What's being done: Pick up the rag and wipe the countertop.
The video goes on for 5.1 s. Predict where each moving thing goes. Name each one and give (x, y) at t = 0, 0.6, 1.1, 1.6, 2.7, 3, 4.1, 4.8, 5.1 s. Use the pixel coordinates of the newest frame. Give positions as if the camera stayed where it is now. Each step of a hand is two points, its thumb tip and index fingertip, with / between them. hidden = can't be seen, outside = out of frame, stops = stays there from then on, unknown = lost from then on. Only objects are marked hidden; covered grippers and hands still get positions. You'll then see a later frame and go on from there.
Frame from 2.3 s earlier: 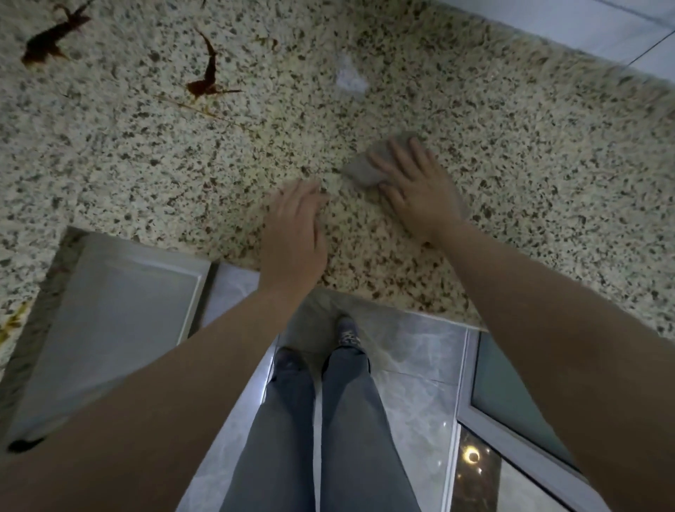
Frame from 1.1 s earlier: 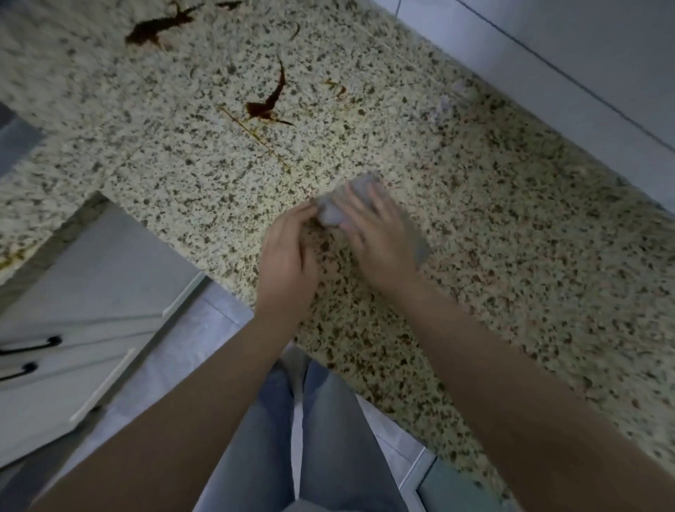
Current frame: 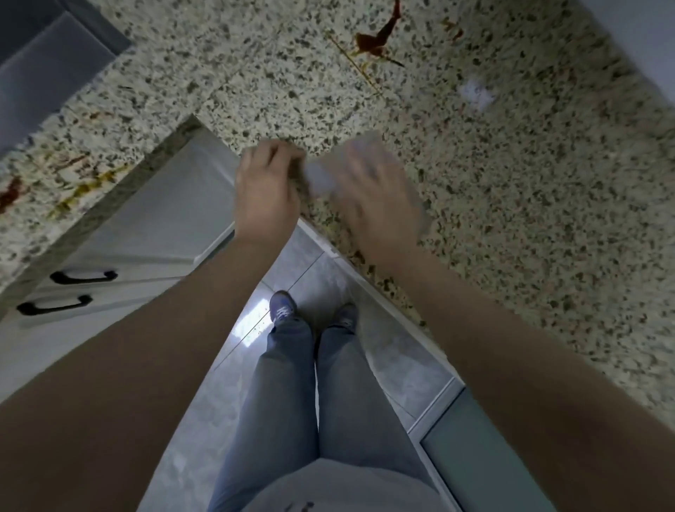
gray cleaning rag: (364, 185) (326, 203) (372, 176) (412, 140) (396, 126) (419, 166) (427, 139) (433, 139) (482, 170)
left hand: (275, 178)/(294, 155) (265, 157)/(294, 141) (333, 163)/(330, 166) (420, 202)/(435, 199) outside (318, 87)/(364, 167) (422, 57)/(382, 4) (412, 81)/(406, 69) (464, 83)/(445, 114)
right hand: (346, 189)/(339, 157) (339, 202)/(325, 192) (409, 143)/(361, 150) (449, 127)/(385, 133) (432, 159)/(407, 146) (459, 135)/(431, 110) (500, 170)/(515, 99) (520, 110)/(513, 116) (573, 105)/(574, 141)

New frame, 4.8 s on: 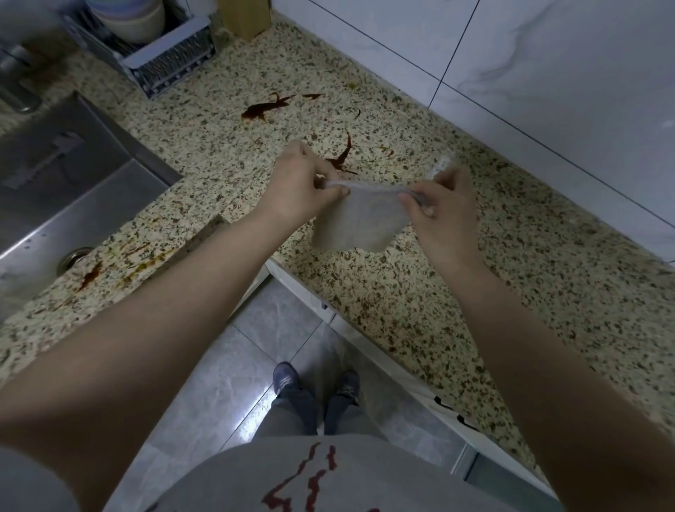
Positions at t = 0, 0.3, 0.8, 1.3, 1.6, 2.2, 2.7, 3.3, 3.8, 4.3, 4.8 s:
gray cleaning rag: (362, 214) (387, 227) (381, 255) (353, 228) (334, 248) (425, 217) (425, 177) (414, 143) (393, 134) (382, 135) (366, 127)
left hand: (344, 187)/(341, 181) (363, 187)/(359, 201) (283, 231)/(286, 219) (270, 202)/(278, 194) (273, 200)/(279, 190) (319, 213)/(316, 197) (323, 215)/(318, 200) (327, 211)/(317, 198) (328, 214)/(318, 200) stops
right hand: (404, 196)/(403, 199) (427, 191)/(431, 208) (360, 249)/(383, 226) (338, 223)/(346, 200) (310, 252)/(312, 226) (409, 204)/(418, 186) (413, 168)/(421, 149) (404, 134)/(407, 116) (382, 129)/(384, 111) (369, 123)/(369, 112) (351, 112)/(352, 106)

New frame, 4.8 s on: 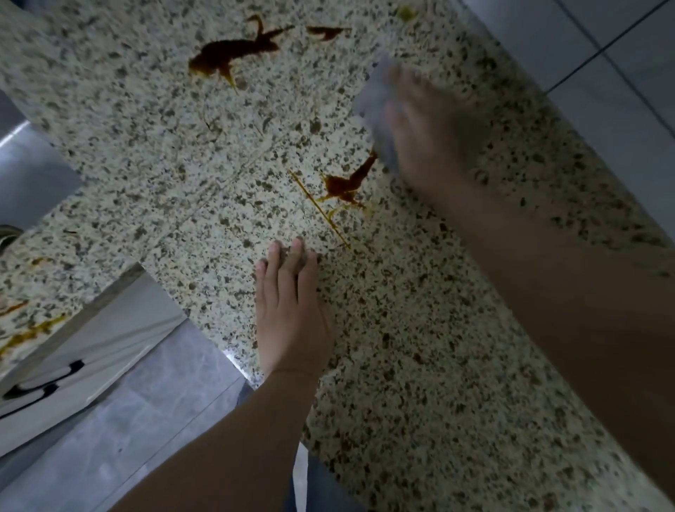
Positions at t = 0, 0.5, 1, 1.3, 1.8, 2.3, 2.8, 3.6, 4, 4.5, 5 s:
gray cleaning rag: (411, 121) (395, 134) (390, 171) (378, 124) (329, 165) (304, 150) (293, 172) (260, 285) (245, 289) (248, 329) (265, 387)
left hand: (310, 290)/(303, 251) (311, 290)/(302, 255) (313, 287)/(305, 253) (317, 287)/(306, 250) (194, 206)/(201, 178) (198, 203)/(202, 168) (196, 208)/(203, 169) (185, 196)/(205, 170) (175, 193)/(200, 168) (167, 182)/(196, 165) (163, 182)/(196, 165)
right hand: (387, 95)/(394, 69) (369, 123)/(372, 91) (356, 155)/(361, 118) (345, 111)/(350, 73) (291, 152)/(302, 110) (265, 146)/(274, 100) (258, 169)/(260, 124) (227, 294)/(219, 249) (207, 299)/(204, 254) (209, 333)/(210, 289) (245, 381)/(230, 343)

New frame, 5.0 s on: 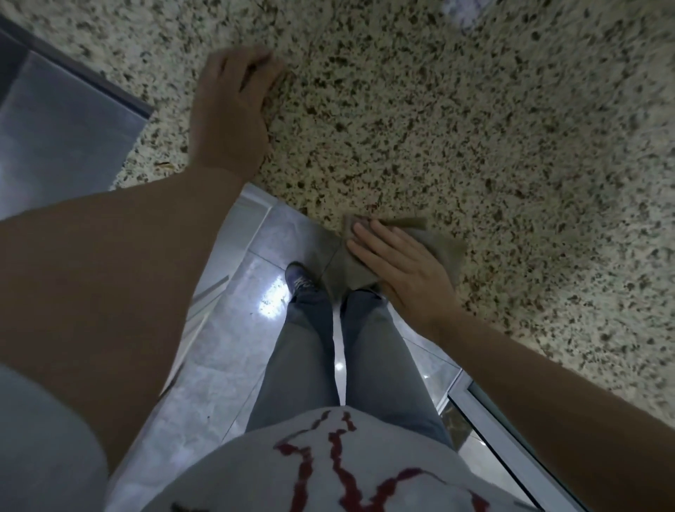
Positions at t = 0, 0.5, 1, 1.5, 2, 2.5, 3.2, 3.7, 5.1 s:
gray cleaning rag: (399, 257) (378, 235) (330, 48) (336, 52) (320, 121) (481, 173) (408, 181) (370, 171) (365, 198)
left hand: (253, 72)/(269, 54) (257, 79)/(270, 58) (237, 73)/(235, 33) (231, 71)/(236, 36) (249, 78)/(239, 43) (227, 80)/(237, 40) (238, 93)/(245, 52) (304, 129)/(330, 149) (210, 120)/(219, 120)
right hand: (375, 261)/(354, 229) (355, 235)/(332, 208) (297, 47)/outside (304, 49)/outside (284, 120)/(278, 73) (456, 149)/(485, 113) (372, 167)/(394, 124) (404, 128)/(358, 135) (318, 202)/(324, 149)

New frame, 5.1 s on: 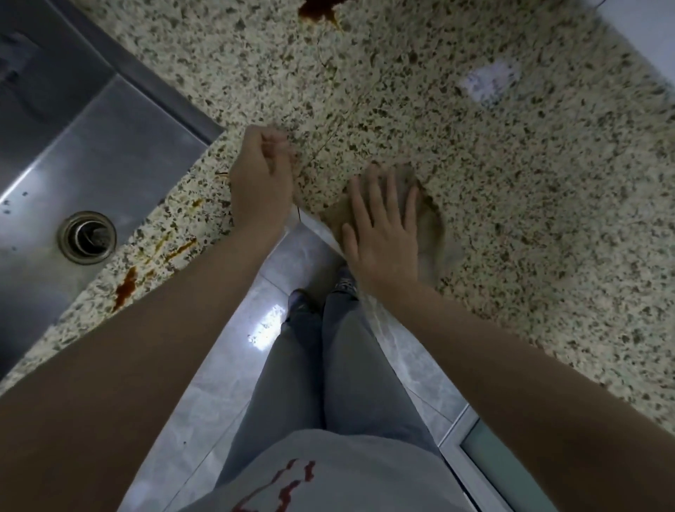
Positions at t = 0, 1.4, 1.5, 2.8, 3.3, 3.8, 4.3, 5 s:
gray cleaning rag: (390, 224) (395, 210) (403, 179) (453, 25) outside outside outside outside
left hand: (275, 142)/(282, 143) (302, 133)/(313, 125) (302, 127)/(306, 111) (308, 68)/(284, 49) (307, 78)/(283, 51) (309, 76)/(285, 51) (309, 74)/(286, 47) (289, 64)/(272, 24)
right hand: (349, 222)/(360, 178) (345, 215)/(357, 173) (356, 179)/(367, 136) (428, 5)/outside outside outside outside outside

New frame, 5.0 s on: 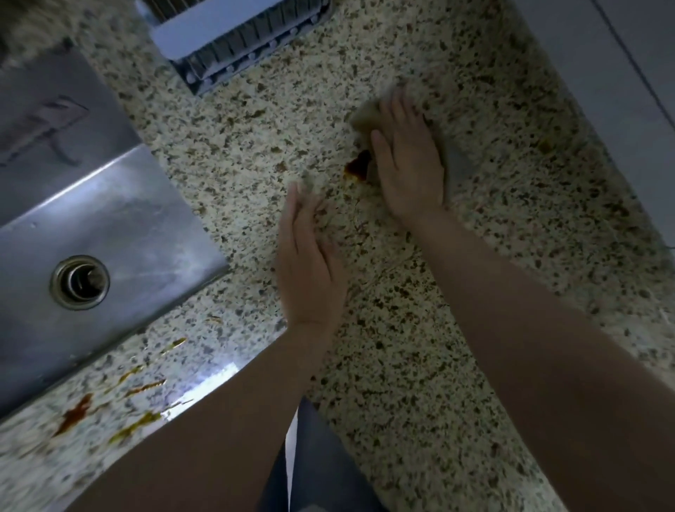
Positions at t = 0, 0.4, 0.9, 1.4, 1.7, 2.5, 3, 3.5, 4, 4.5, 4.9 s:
gray cleaning rag: (409, 150) (327, 179) (230, 209) (113, 243) (90, 203) (135, 242) (160, 242) (158, 256) (171, 243) (184, 257) (209, 231)
left hand: (315, 232)/(308, 193) (195, 211)/(181, 160) (107, 241)/(101, 188) (2, 287)/outside outside/(58, 240) (66, 222)/(58, 236) (72, 211)/(86, 216) (87, 196)/(99, 198) (138, 217)/(176, 209) (163, 262)/(152, 212) (170, 255)/(149, 203)
right hand: (377, 126)/(392, 95) (286, 156)/(301, 122) (184, 192)/(199, 163) (97, 202)/(93, 223) (121, 162)/(57, 165) (145, 216)/(163, 193) (209, 203)/(209, 201) (172, 205)/(197, 158) (201, 227)/(176, 203) (203, 252)/(239, 189) (238, 244)/(246, 202)

